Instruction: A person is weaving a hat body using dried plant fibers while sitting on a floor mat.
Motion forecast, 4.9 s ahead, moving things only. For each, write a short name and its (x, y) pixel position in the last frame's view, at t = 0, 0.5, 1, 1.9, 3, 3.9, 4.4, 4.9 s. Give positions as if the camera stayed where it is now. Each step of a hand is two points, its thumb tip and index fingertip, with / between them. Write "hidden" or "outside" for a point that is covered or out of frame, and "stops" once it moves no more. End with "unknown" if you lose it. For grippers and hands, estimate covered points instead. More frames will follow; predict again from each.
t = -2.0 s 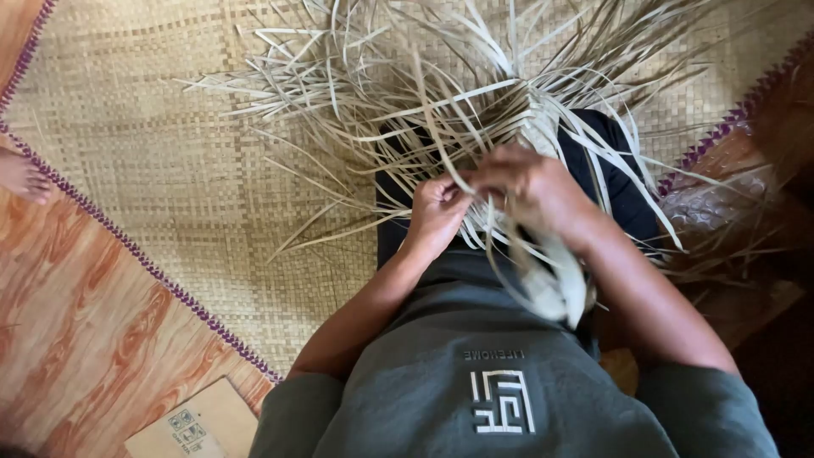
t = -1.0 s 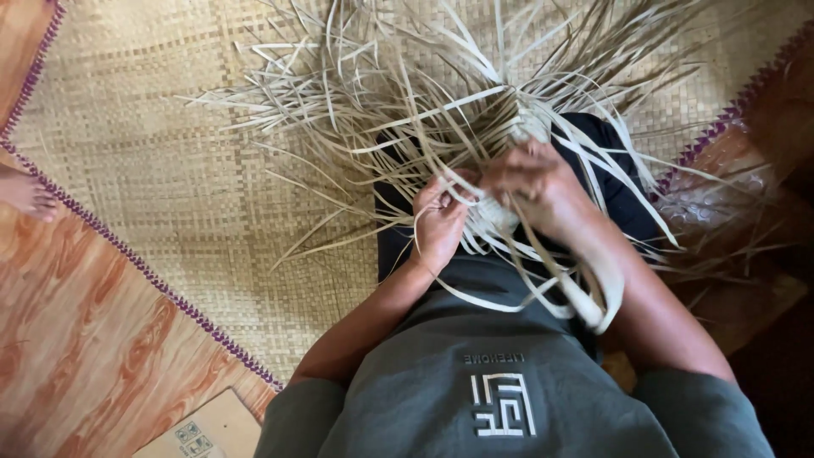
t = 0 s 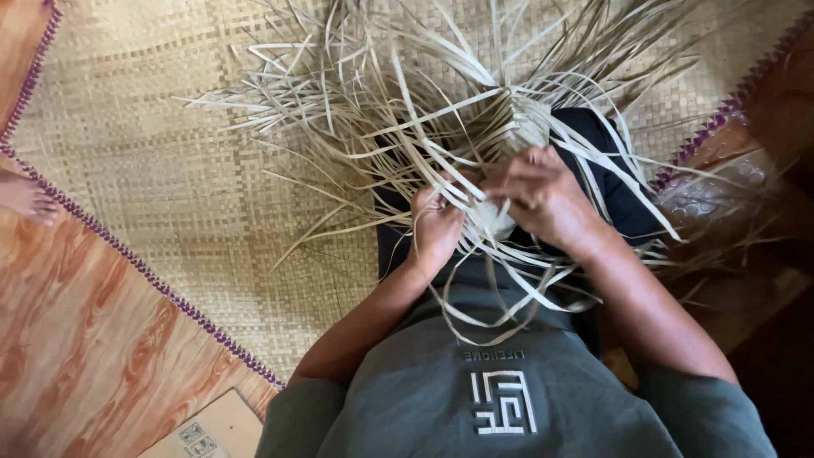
partly woven straw hat body with loose fiber ends: (501, 165) (503, 170) (508, 170) (499, 170) (510, 160) (522, 156) (532, 174) (538, 171)
left hand: (472, 188)/(475, 181) (465, 211)/(483, 193) (490, 196)/(494, 192) (469, 166)/(474, 177) (309, 40)/(308, 42) (515, 162)/(508, 179) (518, 196)/(525, 191) (486, 206)/(491, 197)
right hand: (499, 201)/(485, 192) (473, 171)/(454, 163) (496, 201)/(492, 195) (510, 186)/(503, 173) (699, 289)/(690, 304) (532, 198)/(535, 201) (538, 196)/(535, 186) (457, 226)/(457, 219)

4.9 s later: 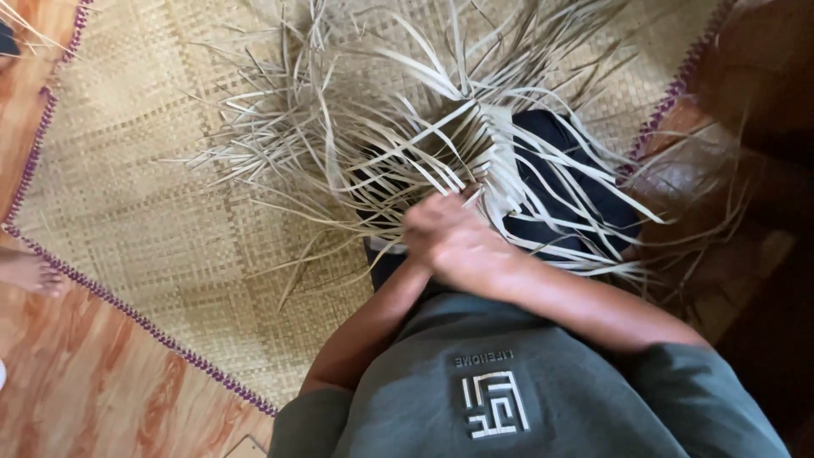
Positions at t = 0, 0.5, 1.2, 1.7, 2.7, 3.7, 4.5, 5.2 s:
partly woven straw hat body with loose fiber ends: (493, 172) (477, 168) (466, 170) (460, 176) (461, 177) (459, 173) (465, 172) (468, 173)
left hand: (453, 211)/(457, 202) (443, 228)/(433, 196) (435, 194)/(439, 194) (436, 199)/(440, 198) (434, 199)/(439, 192) (437, 190)/(441, 188) (453, 196)/(454, 193) (452, 197)/(454, 193)
right hand: (423, 233)/(422, 226) (454, 210)/(457, 216) (458, 201)/(449, 183) (451, 189)/(432, 175) (443, 182)/(437, 182) (442, 168)/(432, 154) (442, 163)/(425, 161) (462, 165)/(448, 155)

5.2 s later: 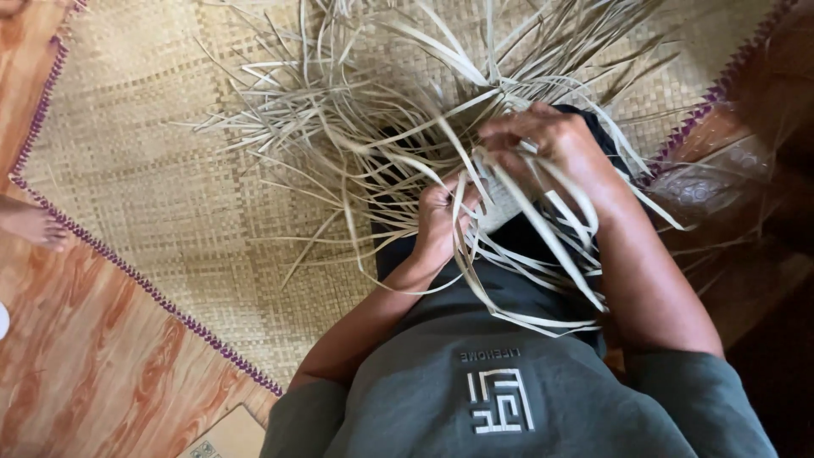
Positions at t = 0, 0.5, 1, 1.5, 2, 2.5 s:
left hand: (480, 190)/(483, 185) (476, 188)/(482, 186) (465, 183)/(473, 177) (489, 194)/(489, 178) (451, 193)/(463, 179) (486, 165)/(483, 165)
right hand: (496, 157)/(482, 145) (496, 203)/(493, 204) (487, 153)/(479, 146) (487, 153)/(484, 151) (500, 235)/(510, 241) (480, 263)/(475, 258)

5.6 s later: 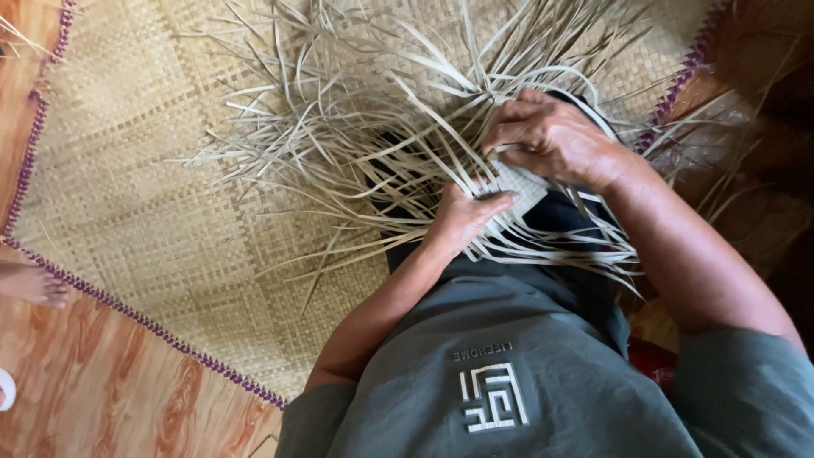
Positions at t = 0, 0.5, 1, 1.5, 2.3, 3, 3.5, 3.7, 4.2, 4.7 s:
partly woven straw hat body with loose fiber ends: (506, 172) (510, 169) (512, 166) (513, 161) (488, 150) (488, 156) (473, 157) (475, 163) (486, 157) (457, 159)
left hand: (509, 204)/(508, 200) (496, 197)/(493, 201) (503, 156)/(498, 161) (496, 168)/(496, 167) (467, 174)/(457, 156) (475, 164)/(467, 157) (463, 168)/(452, 153) (462, 164)/(448, 145) (476, 165)/(457, 138) (435, 156)/(431, 134)
right hand: (501, 163)/(487, 154) (524, 161)/(528, 158) (550, 250)/(548, 232) (639, 222)/(697, 153) (605, 62)/(604, 6) (505, 185)/(519, 182) (456, 159)/(454, 147) (458, 158)/(459, 155) (362, 324)/(363, 333) (441, 186)/(456, 153)

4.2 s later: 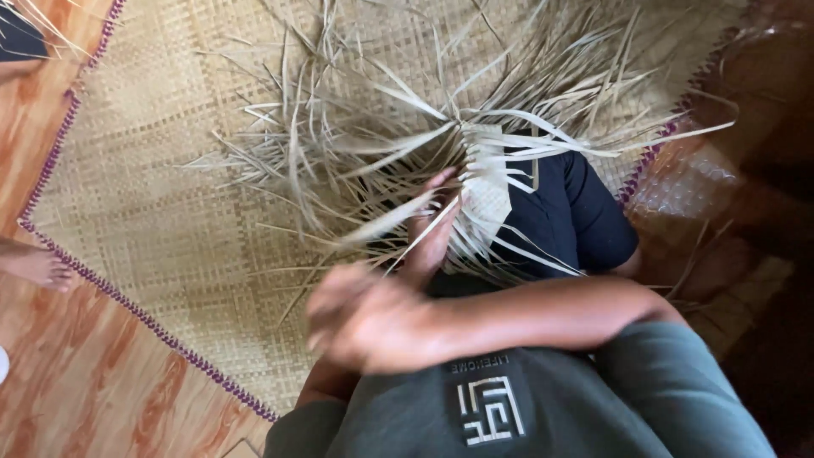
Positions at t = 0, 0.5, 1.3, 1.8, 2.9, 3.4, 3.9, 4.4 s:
partly woven straw hat body with loose fiber ends: (481, 191) (453, 190) (465, 188) (461, 186) (458, 191) stops
left hand: (469, 197)/(452, 169) (431, 185)/(429, 163) (276, 194)/(276, 181) (423, 203)/(416, 208) (435, 209)/(438, 210) (438, 213)/(442, 215) (427, 219)/(437, 214) (439, 213)/(445, 209)
right hand: (349, 343)/(349, 353) (437, 214)/(453, 185) (480, 237)/(493, 242) (499, 224)/(493, 243) (449, 213)/(441, 212) (443, 203)/(425, 205) (440, 201)/(430, 201) (444, 208)/(431, 209)

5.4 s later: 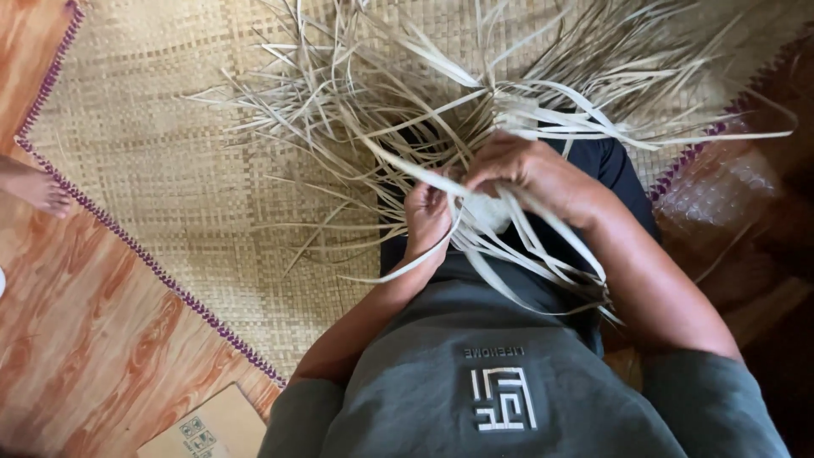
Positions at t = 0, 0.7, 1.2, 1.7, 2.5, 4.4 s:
left hand: (455, 182)/(456, 173) (470, 191)/(474, 196) (457, 188)/(455, 185) (477, 186)/(474, 189) (486, 212)/(481, 182) (290, 85)/(300, 87)
right hand: (480, 186)/(465, 188) (452, 144)/(442, 141) (483, 196)/(476, 194) (478, 154)/(471, 146) (473, 118)/(435, 116) (746, 235)/(782, 250)

